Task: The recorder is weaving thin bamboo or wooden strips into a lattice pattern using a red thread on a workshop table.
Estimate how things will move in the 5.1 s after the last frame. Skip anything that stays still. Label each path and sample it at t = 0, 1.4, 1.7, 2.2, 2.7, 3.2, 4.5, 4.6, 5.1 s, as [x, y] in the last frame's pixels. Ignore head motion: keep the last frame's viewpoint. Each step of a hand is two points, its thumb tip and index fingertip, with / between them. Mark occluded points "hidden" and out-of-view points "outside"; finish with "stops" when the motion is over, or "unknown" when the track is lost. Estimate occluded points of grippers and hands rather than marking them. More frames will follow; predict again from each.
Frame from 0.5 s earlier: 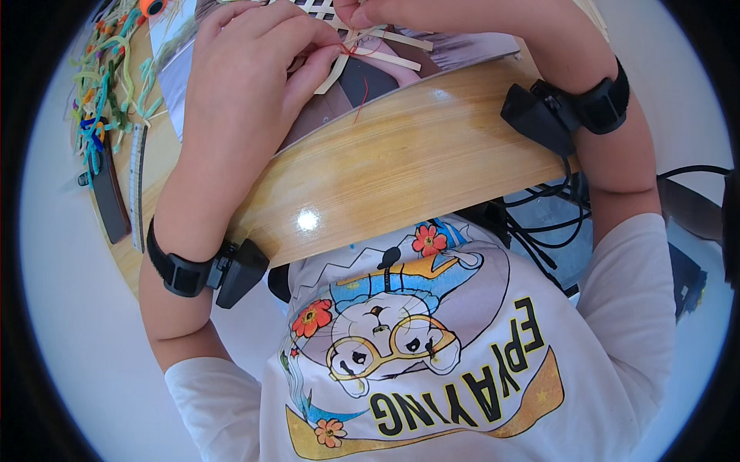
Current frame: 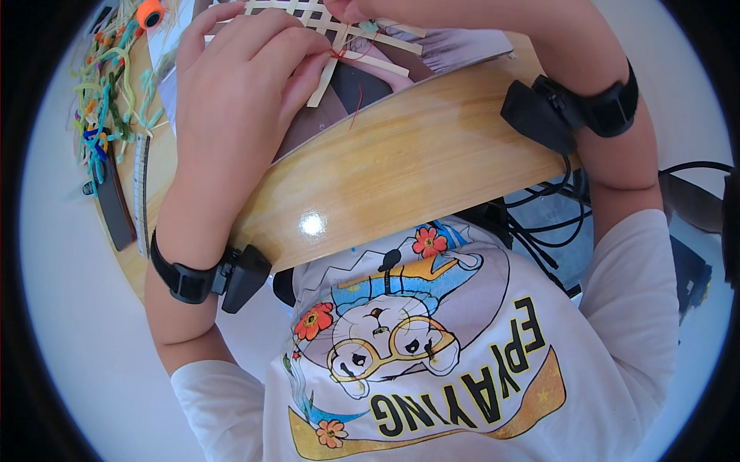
woven bamboo strip lattice: [312, 16] [326, 23] [328, 27] [306, 44] [297, 45] [298, 43] stops
red thread: [343, 55] [351, 77] [326, 80] [320, 80] [307, 70] [312, 70] stops
left hand: [313, 58]/[313, 50] [291, 68]/[297, 52] [281, 78]/[298, 66] [283, 88]/[290, 73] [274, 74]/[280, 62] [280, 78]/[284, 64] [294, 76]/[294, 61] stops

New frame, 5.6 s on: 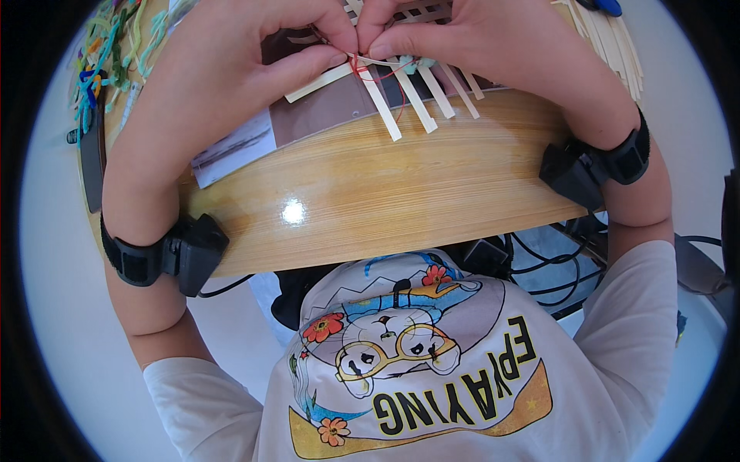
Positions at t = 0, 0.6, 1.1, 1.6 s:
woven bamboo strip lattice: [354, 18] [387, 17] [396, 17] [396, 13]
red thread: [363, 64] [389, 64] [383, 28] [406, 12]
right hand: [385, 57]/[381, 46] outside unknown

